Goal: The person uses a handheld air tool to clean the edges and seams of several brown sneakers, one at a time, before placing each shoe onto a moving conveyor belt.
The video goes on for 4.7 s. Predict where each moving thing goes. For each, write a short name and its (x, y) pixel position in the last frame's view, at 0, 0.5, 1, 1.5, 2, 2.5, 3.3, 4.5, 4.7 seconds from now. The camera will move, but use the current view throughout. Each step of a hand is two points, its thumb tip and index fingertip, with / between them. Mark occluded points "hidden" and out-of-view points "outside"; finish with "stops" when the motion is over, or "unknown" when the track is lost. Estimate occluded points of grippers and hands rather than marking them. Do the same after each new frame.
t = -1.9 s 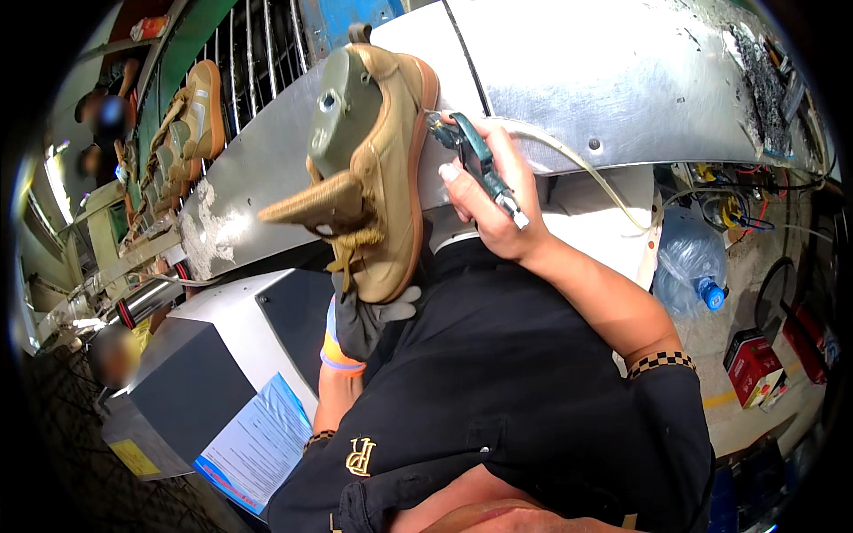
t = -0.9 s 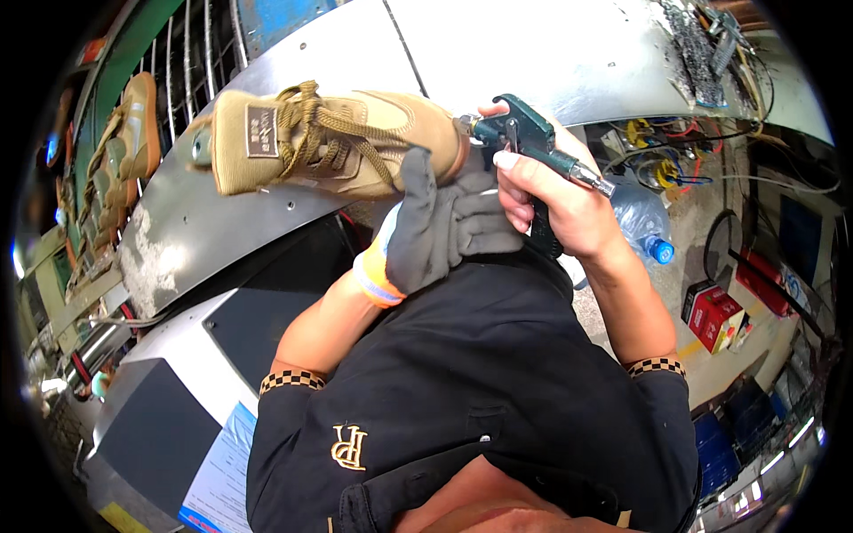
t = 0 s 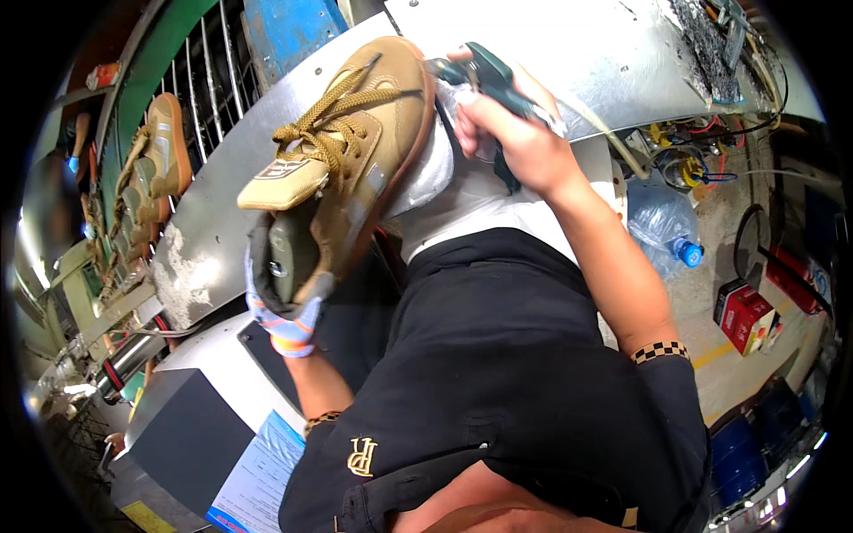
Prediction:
dark green air gun: (493, 83) (467, 141) (669, 55) (661, 59) (682, 68) (672, 66) (697, 92) (514, 75) (544, 81)
brown sneaker: (353, 160) (355, 165) outside hidden hidden hidden hidden hidden hidden
brown sneaker: (167, 144) (167, 144) (167, 144) (167, 144) (184, 125) (237, 124) (173, 221) (275, 59) (270, 61)
left hand: (327, 272)/(259, 224) (351, 278)/(271, 235) (257, 13)/outside unknown
right hand: (468, 103)/(452, 69) (454, 157)/(444, 115) (649, 50)/(645, 21) (648, 64)/(652, 34) (668, 64)/(669, 31) (658, 61)/(668, 32) (686, 89)/(687, 59) (489, 93)/(473, 38) (512, 97)/(508, 36)

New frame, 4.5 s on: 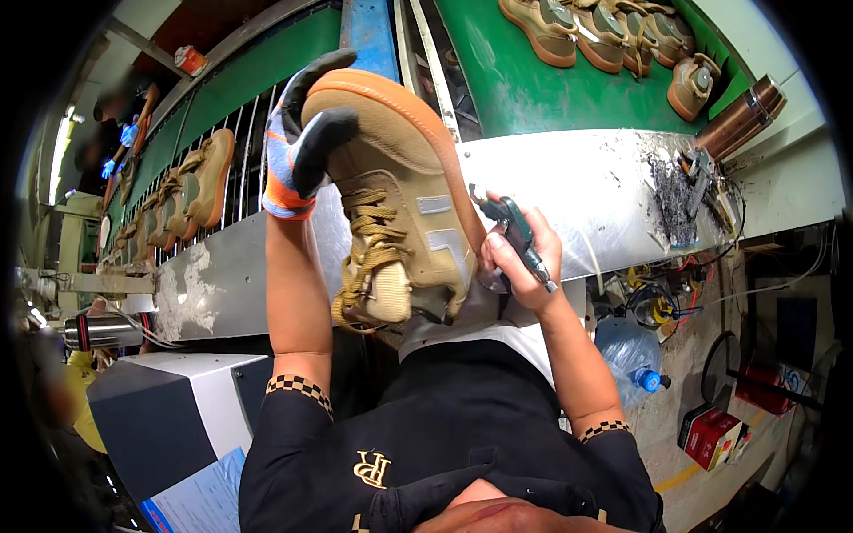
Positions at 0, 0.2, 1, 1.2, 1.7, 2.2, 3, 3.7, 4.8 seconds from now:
dark green air gun: (514, 233) (533, 239) (524, 152) (575, 203) (536, 201) (506, 274) (465, 260) (477, 275) (524, 285)
brown sneaker: (400, 200) (396, 199) (434, 223) (423, 222) (427, 202) (421, 208) (347, 249) (397, 252) (411, 267)
left hand: (350, 114)/(346, 57) (343, 123)/(337, 63) (395, 131)/(380, 45) (388, 131)/(375, 48) (386, 98)/(376, 38) (337, 96)/(340, 52) (260, 272)/(281, 259) (374, 314)/(427, 330) (320, 339)/(270, 278)
right hand: (496, 243)/(494, 201) (510, 249)/(517, 203) (493, 179)/(502, 116) (542, 218)/(544, 153) (502, 214)/(498, 154) (490, 278)/(485, 236) (449, 267)/(451, 237) (460, 283)/(452, 255) (505, 294)/(503, 259)

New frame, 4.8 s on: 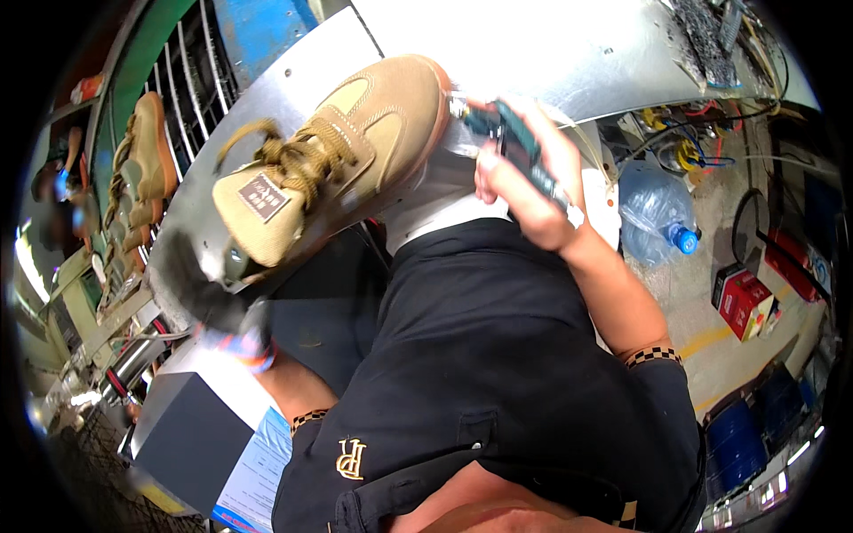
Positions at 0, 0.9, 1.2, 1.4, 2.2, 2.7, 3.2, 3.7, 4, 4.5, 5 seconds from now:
dark green air gun: (512, 140) (599, 85) (671, 45) (662, 45) (682, 51) (683, 50) (672, 42) (703, 67) (700, 106) outside (473, 22)
brown sneaker: (346, 157) (310, 155) hidden hidden hidden hidden hidden hidden hidden hidden hidden
brown sneaker: (149, 147) (149, 147) (149, 147) (149, 147) (157, 147) (238, 129) (253, 113) (174, 185) (281, 128) (264, 71) (277, 56)
left hand: (262, 298)/(189, 256) (267, 264)/(220, 214) outside unknown
right hand: (485, 158)/(471, 109) (580, 95)/(570, 48) (658, 42)/(656, 11) (651, 45)/(650, 12) (671, 49)/(671, 21) (666, 42)/(668, 12) (659, 40)/(658, 6) (686, 52)/(694, 30) (692, 90)/(683, 55) unknown

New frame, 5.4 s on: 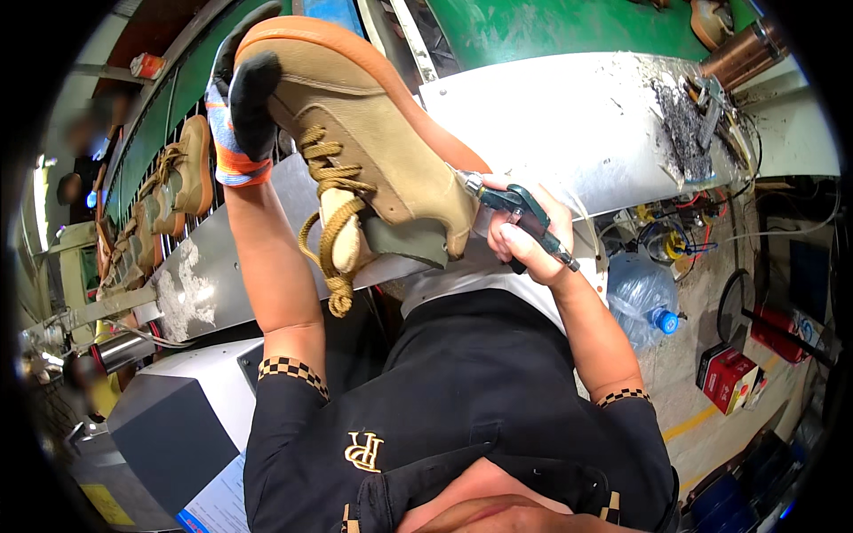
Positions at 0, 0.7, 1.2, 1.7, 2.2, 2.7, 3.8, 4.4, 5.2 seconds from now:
dark green air gun: (517, 213) (475, 200) (466, 226) (507, 263) (545, 254) (524, 244) (570, 189) (650, 164) (662, 155)
brown sneaker: (371, 147) (335, 194) (370, 227) (393, 216) (405, 234) (404, 239) (372, 176) outside outside
brown sneaker: (191, 165) (191, 165) (191, 165) (191, 165) (191, 165) (191, 165) (191, 165) (191, 165) (206, 138)
left hand: (263, 56)/(267, 15) (239, 229)/(262, 211) (325, 306)/(361, 306) (387, 280)/(448, 291) (462, 209)/(538, 228) (346, 361)/(301, 288) (320, 249)/(313, 224) outside (194, 145)/(187, 144)
right hand: (504, 227)/(487, 178) (459, 211)/(452, 177) (453, 243)/(448, 202) (491, 279)/(476, 244) (521, 272)/(517, 231) (506, 257)/(502, 217) (560, 204)/(543, 158) (636, 166)/(642, 132) (649, 148)/(655, 120)

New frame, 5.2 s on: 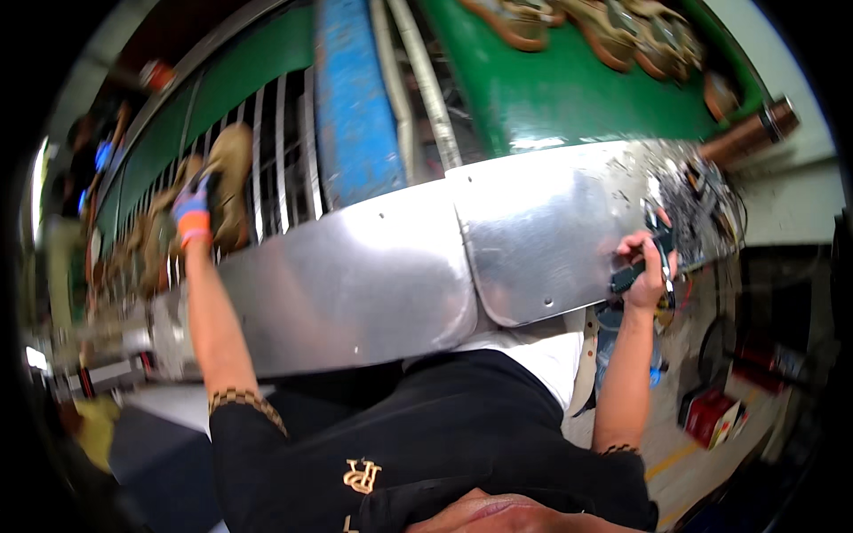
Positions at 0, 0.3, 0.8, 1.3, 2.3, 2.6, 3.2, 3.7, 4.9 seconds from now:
dark green air gun: (658, 247) (660, 247) (655, 244) (691, 259) (537, 267) (511, 300) (503, 302) (470, 300) (560, 359)
brown sneaker: (227, 187) (332, 232) (341, 276) (374, 321) (412, 244) (391, 235) (348, 255) (358, 310) (445, 281)
left hand: (205, 181)/(197, 177) (319, 283)/(313, 268) (423, 253)/(428, 196) (321, 305)/(225, 241) (359, 173)/(345, 91) (307, 161)/(311, 99) (246, 241)/(269, 217) (317, 381)/(336, 369) (482, 318)/(543, 335)
right hand: (648, 242)/(656, 212) (650, 246)/(660, 214) (650, 244)/(655, 211) (680, 249)/(688, 225) (505, 287)/(502, 213) (495, 316)/(486, 267) (487, 313)/(478, 275) (456, 315)/(456, 278) (537, 373)/(540, 333)

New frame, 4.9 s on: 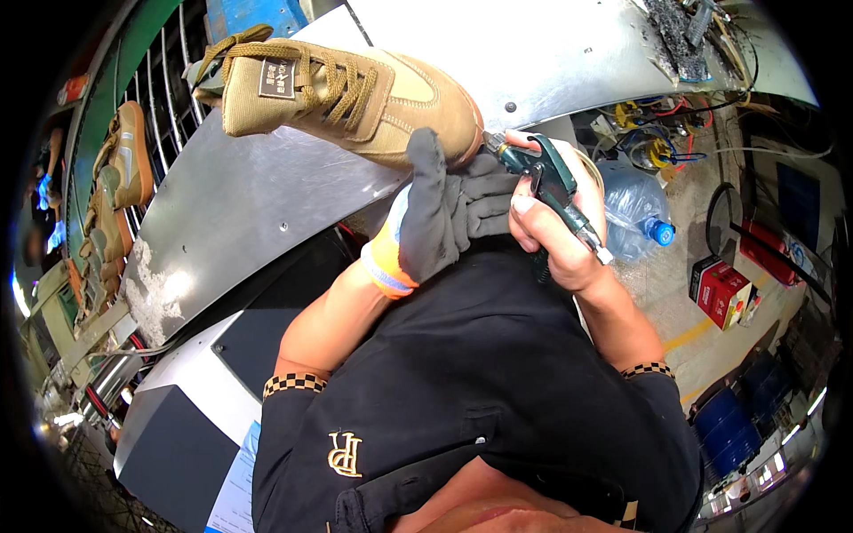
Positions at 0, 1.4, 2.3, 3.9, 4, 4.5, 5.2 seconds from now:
dark green air gun: (549, 177) (475, 97) (459, 23) (629, 45) (627, 43) (639, 56) (638, 42)
brown sneaker: (360, 104) (336, 107) (339, 110) hidden hidden hidden hidden
brown sneaker: (128, 155) (128, 155) (128, 155) (128, 155) (128, 155) (156, 135) (235, 96)
left hand: (408, 124)/(518, 153) (277, 212)/(233, 184) (288, 229)/(234, 199) unknown
right hand: (518, 200)/(510, 144) (460, 116)/(450, 66) (451, 33)/outside (608, 48)/(613, 13) (610, 50)/(615, 16) (625, 64)/(634, 31) (626, 39)/(632, 13)

